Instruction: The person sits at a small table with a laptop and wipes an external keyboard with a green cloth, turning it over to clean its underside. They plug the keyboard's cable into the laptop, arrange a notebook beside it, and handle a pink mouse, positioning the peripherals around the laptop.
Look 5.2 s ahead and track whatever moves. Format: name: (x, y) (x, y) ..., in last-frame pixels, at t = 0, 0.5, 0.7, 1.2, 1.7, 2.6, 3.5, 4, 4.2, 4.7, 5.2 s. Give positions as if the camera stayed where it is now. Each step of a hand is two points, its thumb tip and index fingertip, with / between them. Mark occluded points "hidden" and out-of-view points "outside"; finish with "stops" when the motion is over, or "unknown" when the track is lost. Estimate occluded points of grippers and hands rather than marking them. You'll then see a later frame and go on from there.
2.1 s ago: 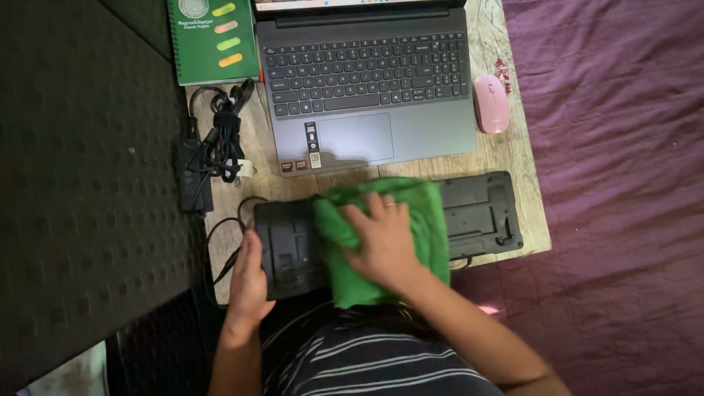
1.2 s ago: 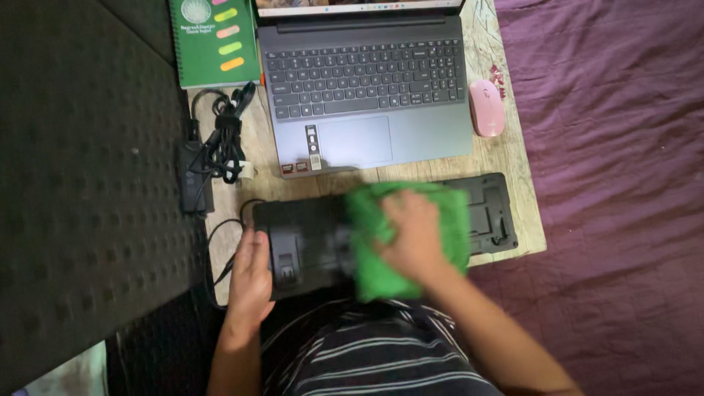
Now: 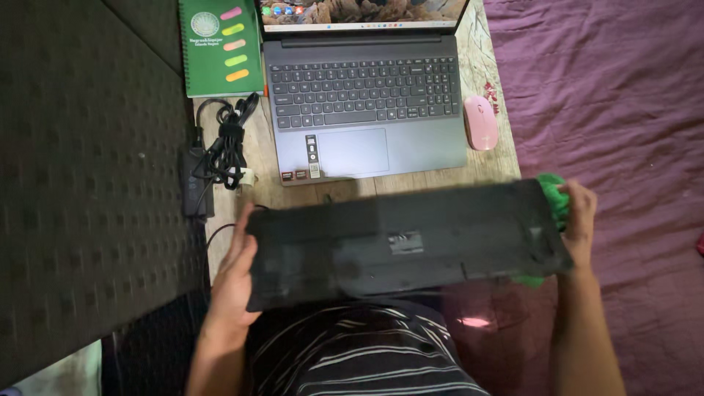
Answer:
black external keyboard: (405, 242) (467, 236) (471, 205) (452, 191) (450, 247) (416, 224) stops
green cloth: (552, 209) (565, 227) (563, 258) (554, 283) (560, 298) (547, 278) (549, 275) (573, 272) (491, 238) (507, 240) (342, 217)
black keyboard USB cable: (223, 228) (223, 228) (324, 270) (344, 261) (423, 163) (337, 162) (330, 177) (339, 181) (343, 180) (348, 186) (303, 214)
left hand: (246, 236)/(252, 207) (249, 235)/(301, 221) (290, 226)/(308, 226) (327, 231)/(310, 200) (358, 238)/(359, 224) (263, 189)/(271, 194) (289, 199)/(289, 194) (283, 193)/(294, 202) (292, 195)/(301, 203) (303, 196)/(305, 199) (332, 230)/(325, 217)
right hand: (540, 212)/(560, 183) (602, 204)/(599, 202) (605, 204)/(593, 212) (594, 216)/(575, 220) (606, 235)/(579, 216) (539, 205)/(524, 227) (529, 209)/(521, 212) (566, 241)/(582, 217) (488, 252)/(529, 173) (468, 242)/(487, 192) (332, 240)/(321, 175)

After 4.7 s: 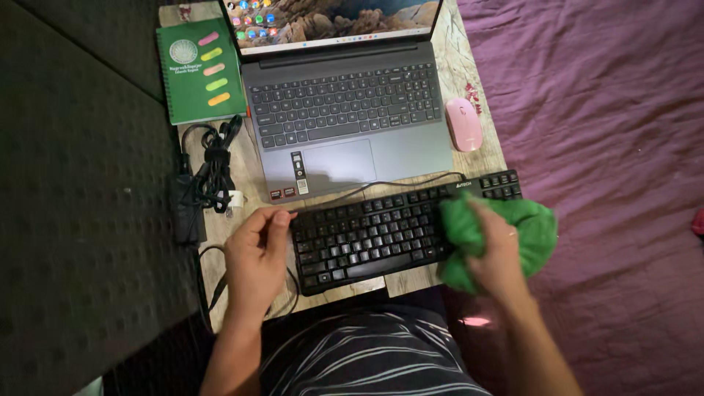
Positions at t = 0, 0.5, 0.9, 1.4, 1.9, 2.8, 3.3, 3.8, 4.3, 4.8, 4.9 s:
black external keyboard: (408, 232) (408, 232) (388, 240) (407, 251) (418, 254) stops
green cloth: (495, 240) (324, 230) (437, 182) (485, 199) (423, 262) (437, 238) (391, 269) (557, 198) (654, 209) (551, 260) (599, 224)
black keyboard USB cable: (336, 197) (295, 229) (332, 215) (371, 211) (383, 195) (327, 180) (409, 153) (339, 208) (361, 191) (447, 241) (429, 219)
left hand: (287, 211)/(290, 214) (318, 243)/(310, 230) (288, 231)/(286, 225) (310, 225)/(305, 221) (381, 210)/(387, 195) (367, 262)/(362, 247) (358, 302)/(349, 294) (139, 244)/(154, 236) (314, 216)/(320, 207) (420, 255)/(411, 249) (388, 254)/(382, 252)
right hand: (458, 245)/(472, 194) (317, 253)/(299, 191) (414, 208)/(416, 170) (462, 196)/(465, 179) (424, 285)/(405, 235) (437, 320)/(443, 216) (403, 302)/(397, 253) (559, 186)/(573, 179) (640, 210)/(653, 169) (585, 297)/(542, 229) (616, 240)/(594, 188)

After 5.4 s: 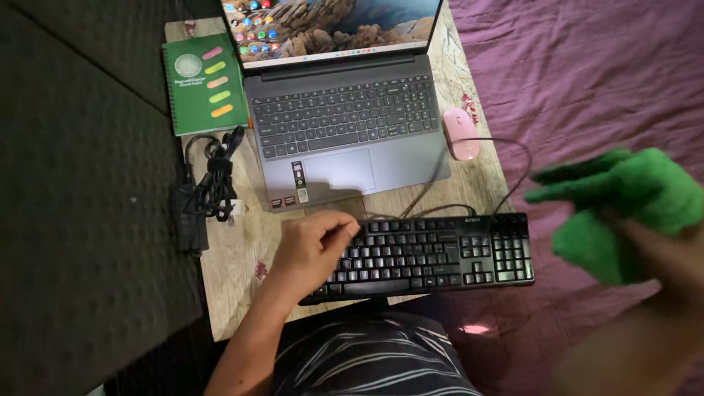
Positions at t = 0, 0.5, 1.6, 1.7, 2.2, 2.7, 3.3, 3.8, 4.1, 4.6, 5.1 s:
green cloth: (621, 211) (406, 262) (472, 255) (423, 291) (521, 233) (557, 218) (386, 242) (532, 198) (588, 177) (517, 176) (527, 161)
black keyboard USB cable: (424, 192) (449, 162) (368, 222) (431, 204) (404, 229) (392, 227) (468, 196) (325, 210) (318, 159) (300, 220) (266, 238)
left hand: (354, 227)/(353, 223) (406, 270)/(405, 248) (359, 223)/(363, 219) (385, 226)/(389, 227) (344, 309)/(343, 319) (315, 255)/(317, 247) (345, 248)/(355, 230) (168, 259)/(176, 255) (155, 292)/(158, 286) (75, 366)/(91, 335) (134, 325)/(120, 303)
right hand: (601, 211)/(612, 179) (391, 281)/(391, 221) (511, 304)/(463, 209) (458, 314)/(412, 258) (570, 234)/(538, 194) (584, 208)/(592, 174) (386, 270)/(380, 214) (521, 203)/(545, 152) (601, 174)/(653, 139) (519, 166)/(529, 145) (377, 216)/(369, 206)

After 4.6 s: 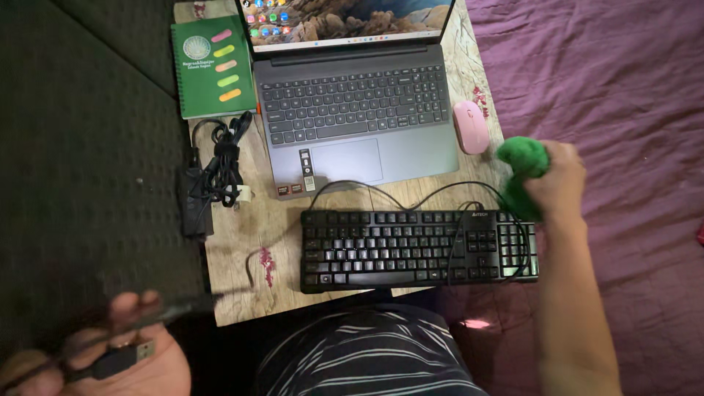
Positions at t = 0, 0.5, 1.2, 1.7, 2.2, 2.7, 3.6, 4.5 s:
black external keyboard: (419, 250) (419, 250) (419, 250) (419, 250) (419, 250) (418, 246) (388, 254) (380, 236)
green cloth: (524, 174) (538, 160) (538, 160) (541, 165) (548, 304) (532, 309) stops
black keyboard USB cable: (303, 215) (267, 233) (364, 257) (341, 285) (331, 281) (297, 266) (310, 315) (330, 222)
left hand: (69, 365)/(86, 333) (131, 323)/(116, 299) (355, 289)/(349, 287) (299, 311)/(303, 302) (284, 298)/(287, 285) (246, 293)/(245, 283) (150, 328)/(168, 335) (255, 264)/(264, 260)
right hand: (524, 163)/(535, 142) (381, 212)/(372, 201) (428, 251)/(411, 231) (541, 175)/(549, 150) (523, 325)/(547, 295) (540, 241)/(537, 235) (521, 241)/(511, 255) (502, 204)/(502, 212)

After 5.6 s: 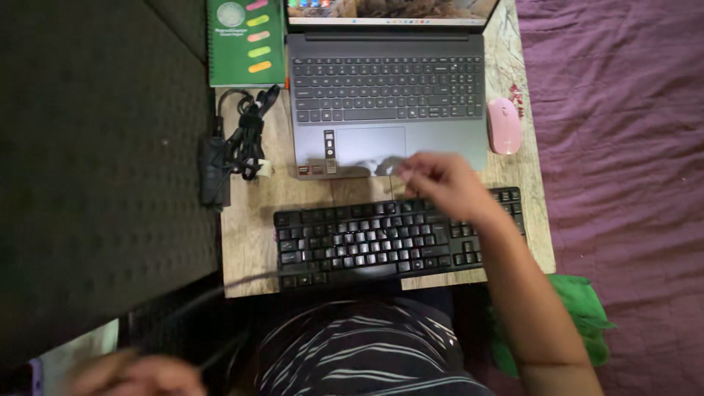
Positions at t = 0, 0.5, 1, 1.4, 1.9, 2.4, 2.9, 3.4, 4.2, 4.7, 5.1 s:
black keyboard USB cable: (352, 220) (354, 156) (306, 141) (351, 156) (350, 206) (430, 168) (375, 202) (210, 21) outside (342, 135) (417, 164)
left hand: (160, 366)/(170, 353) (244, 358)/(234, 347) (249, 340)/(242, 328) (310, 234)/(323, 231) (231, 254)/(227, 234) (307, 300)/(308, 283) (212, 276)/(218, 259) outside (192, 164)/(182, 91) (128, 158)/(159, 146) (192, 188)/(169, 162)
right hand: (405, 179)/(396, 176) (346, 165)/(343, 158) (367, 143)/(352, 134) (404, 148)/(389, 140) (412, 161)/(393, 108) (523, 125)/(500, 124) (695, 187)/(688, 174) (419, 218)/(414, 207) unknown

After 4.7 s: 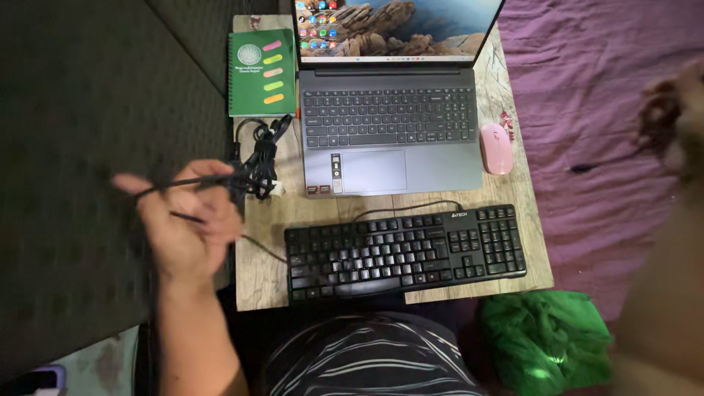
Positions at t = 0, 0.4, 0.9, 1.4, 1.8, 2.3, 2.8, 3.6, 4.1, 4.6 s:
black keyboard USB cable: (352, 157) (419, 184) (427, 146) (392, 142) (392, 116) (312, 165) (246, 121) (232, 256) (223, 249) (233, 263)
black power adapter with bundled cord: (256, 163) (256, 163) (256, 163) (256, 163) (256, 163) (256, 163) (256, 163) (259, 173) (264, 168) (275, 168)
left hand: (172, 173)/(197, 164) (225, 198)/(209, 175) (219, 193)/(241, 157) (241, 226)/(216, 182) (259, 293)/(211, 274) (281, 346)/(266, 342) (272, 369)/(268, 345) (232, 253)/(226, 237) (234, 258)/(218, 233) (230, 260)/(214, 237)
right hand: (681, 68)/(663, 82) (619, 165)/(608, 176) (609, 156)/(592, 168) (594, 123)/(573, 138) (564, 90)/(535, 111) (420, 57)/(419, 34) (272, 104)/(259, 86) (244, 194)/(249, 150) (237, 202)/(244, 161) (257, 199)/(251, 161)

